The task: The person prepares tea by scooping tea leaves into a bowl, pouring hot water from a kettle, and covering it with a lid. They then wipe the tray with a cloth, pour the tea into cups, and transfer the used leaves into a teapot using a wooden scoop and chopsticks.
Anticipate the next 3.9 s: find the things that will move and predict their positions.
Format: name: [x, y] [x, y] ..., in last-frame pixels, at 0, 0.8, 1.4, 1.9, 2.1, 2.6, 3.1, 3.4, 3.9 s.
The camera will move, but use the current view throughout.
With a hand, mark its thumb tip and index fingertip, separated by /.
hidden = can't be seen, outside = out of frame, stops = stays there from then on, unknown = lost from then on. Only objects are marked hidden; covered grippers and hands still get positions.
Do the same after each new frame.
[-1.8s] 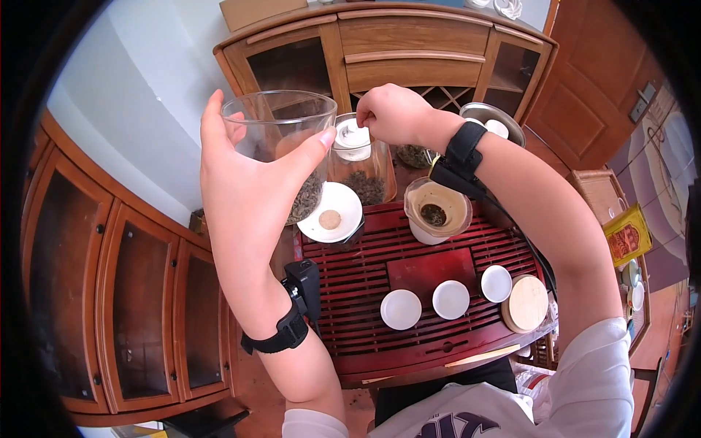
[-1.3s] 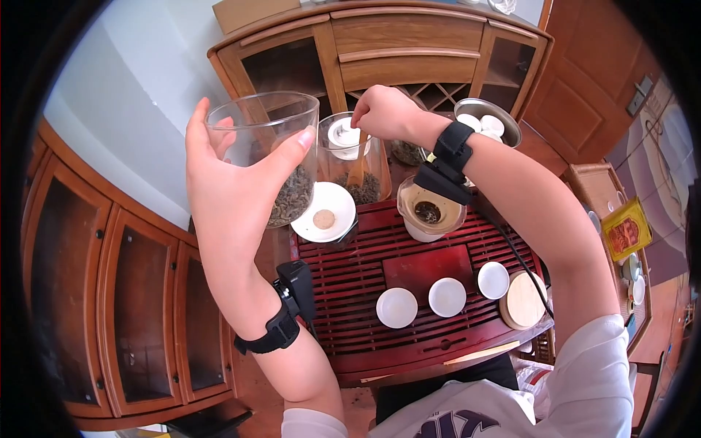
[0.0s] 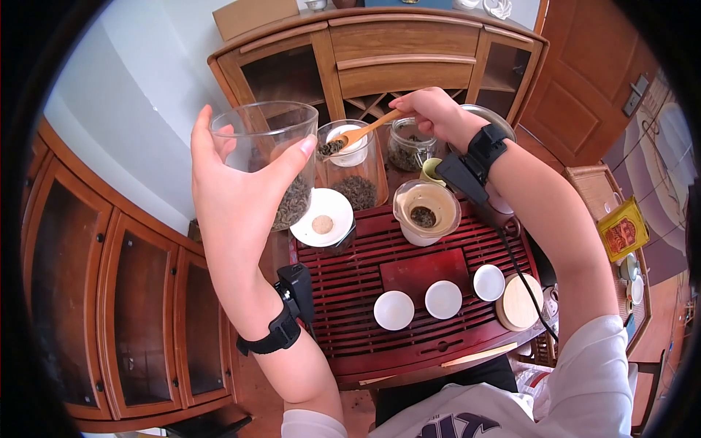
wooden tea scoop: [358, 132] [336, 68] [359, 54] [352, 152] [352, 163] [355, 166] [356, 150] [359, 134] [359, 74]
left hand: [306, 141]/[207, 116] [321, 146]/[226, 112] [307, 144]/[209, 118] [298, 142]/[199, 121] unknown
right hand: [398, 103]/[389, 104] [394, 25]/[382, 27] [418, 25]/[405, 20] [359, 123]/[355, 121] [357, 137]/[350, 137] [363, 131]/[354, 135] [374, 112]/[364, 114] [390, 103]/[379, 105] [414, 54]/[403, 54]

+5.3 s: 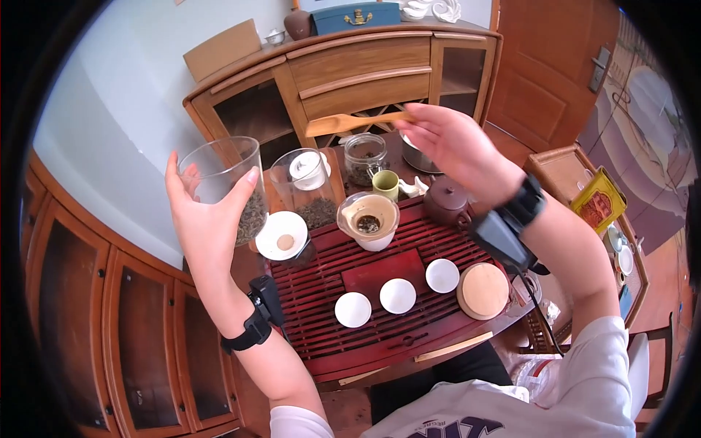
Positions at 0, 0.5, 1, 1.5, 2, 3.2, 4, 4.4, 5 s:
clear glass tea jar: [228, 189] [238, 184] [248, 183] [246, 186] [309, 192] [340, 356] [360, 366] [400, 364] [411, 365]
round bamboo lid: [483, 290] [483, 290] [483, 290] [483, 290] [483, 291] [500, 270] [481, 270] [454, 306] [427, 332]
wooden tea scoop: [356, 122] [304, 159] [313, 188] [303, 180] stops
left hand: [252, 172]/[175, 156] [267, 171]/[182, 147] [279, 173]/[189, 141] [281, 174]/[190, 140] [354, 213]/[227, 119] [381, 370]/[271, 342] [403, 378]/[296, 356] [440, 378]/[352, 345] [449, 376]/[369, 349]
right hand: [413, 107]/[404, 109] [319, 130]/[319, 134] [308, 166]/[316, 164] [346, 178]/[335, 150] [478, 335]/[486, 295] [500, 299]/[523, 247] [537, 271]/[475, 251] [491, 371]/[483, 268] [439, 403]/[457, 325]

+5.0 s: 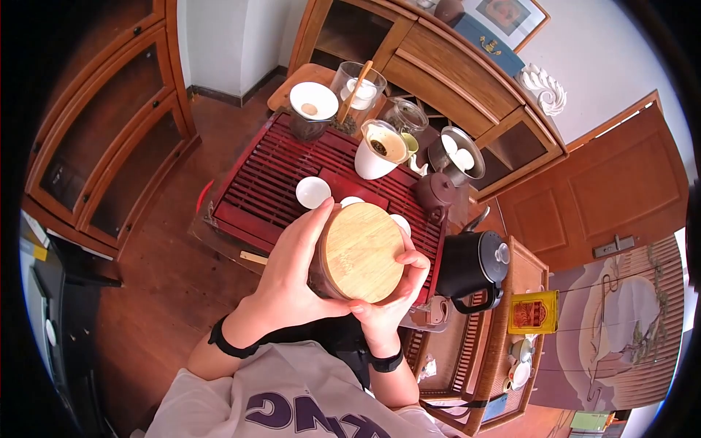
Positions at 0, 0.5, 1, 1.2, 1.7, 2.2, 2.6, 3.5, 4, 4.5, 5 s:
clear glass tea jar: [340, 256] [347, 271] [346, 278] [343, 278] [342, 276] [323, 256] [221, 81] [314, 73] [303, 83] stops
round bamboo lid: [364, 252] [374, 272] [361, 280] [356, 280] [350, 278] [334, 249] [202, 36] [322, 54] [309, 65] stops
left hand: [354, 303]/[329, 204] [362, 327]/[337, 217] [333, 295]/[321, 216] [326, 297]/[323, 221] [318, 291]/[326, 230] [329, 323]/[311, 210] [192, 59]/[171, 30] [325, 66]/[299, 43] [311, 80]/[286, 59] [290, 86]/[274, 55] [272, 136]/[251, 79]
right hand: [341, 308]/[400, 254] [409, 277]/[408, 227] [408, 287]/[414, 231] [406, 287]/[407, 230] [394, 282]/[389, 236] [419, 268]/[381, 204] [426, 300]/[405, 295] [374, 288]/[379, 292] [373, 286]/[380, 291] [377, 283]/[384, 294] [378, 276]/[383, 289]

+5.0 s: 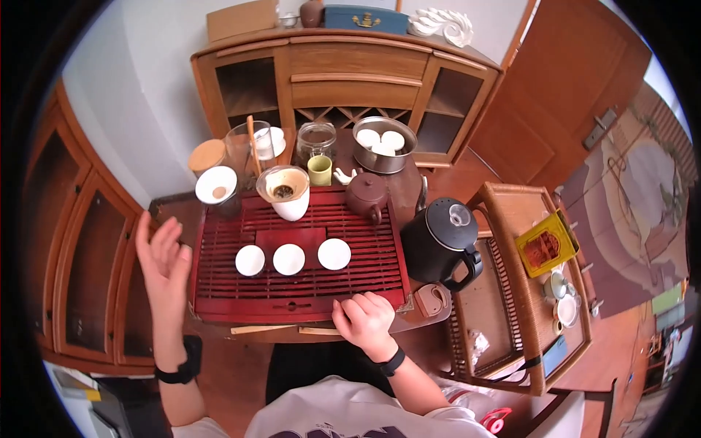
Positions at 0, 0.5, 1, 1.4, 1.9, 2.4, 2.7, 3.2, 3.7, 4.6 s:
small white teacup: [250, 261] [250, 261] [250, 260] [252, 262] [252, 264] [236, 263] stops
small white teacup: [289, 260] [289, 260] [289, 260] [289, 260] [289, 260] [289, 260] [283, 257] [263, 256] stops
small white teacup: [334, 254] [334, 254] [334, 254] [334, 254] [334, 254] [334, 254] [334, 254] [334, 254] [329, 254] [297, 257]
left hand: [183, 244]/[150, 211] [269, 274]/[211, 238] [274, 276]/[224, 233] [268, 273]/[228, 235] [268, 276]/[233, 236] [256, 269]/[221, 240] [250, 266]/[219, 242] stops
right hand: [338, 302]/[348, 312] [337, 301]/[347, 312] [337, 302]/[345, 310] [352, 289]/[357, 272] [377, 221]/[383, 211] [299, 278]/[292, 235] [291, 275]/[279, 239] [270, 276]/[261, 235] [319, 269]/[310, 228] [375, 231]/[387, 215]

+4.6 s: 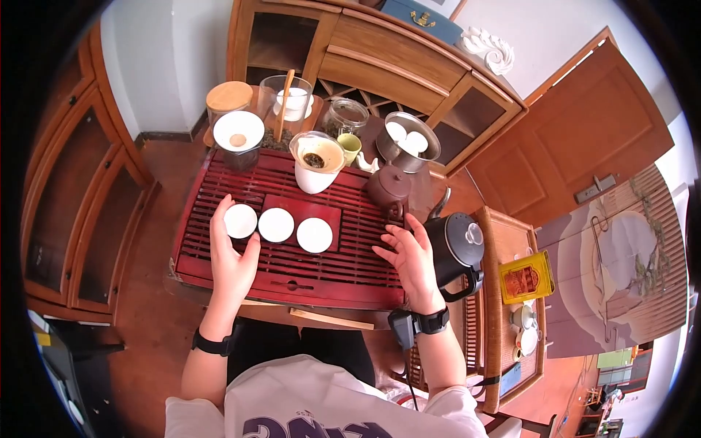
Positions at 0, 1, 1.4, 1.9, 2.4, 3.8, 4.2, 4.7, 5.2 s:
brown clay teapot: [389, 187] [390, 254] [358, 275] stops
left hand: [251, 236]/[230, 197] [251, 235]/[232, 197] [243, 234]/[211, 197] [302, 283]/[302, 276] [350, 293]/[324, 293] [346, 305]/[320, 297] [347, 301]/[323, 294] [344, 301]/[319, 297] [346, 303]/[320, 300]
right hand: [397, 228]/[406, 214] [406, 278]/[390, 284] [384, 288]/[372, 301] [380, 285]/[372, 299] [385, 283]/[383, 283] [382, 286]/[382, 283] [383, 284]/[385, 284] stops

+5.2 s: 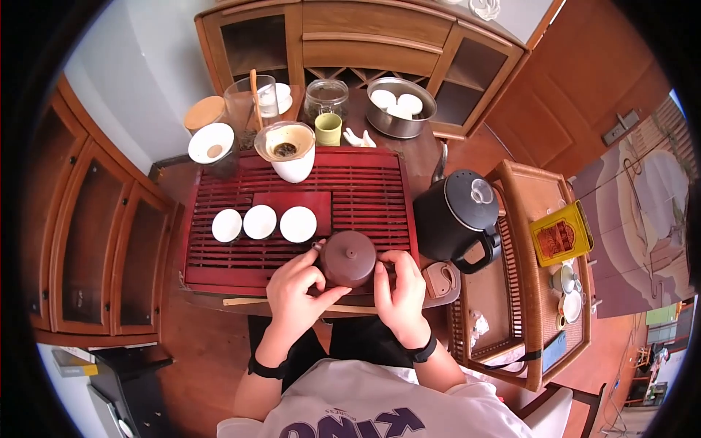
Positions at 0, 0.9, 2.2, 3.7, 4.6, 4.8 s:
right hand: [379, 265]/[382, 259] [378, 264]/[382, 260] [350, 272]/[367, 238] [345, 262]/[351, 245] stops

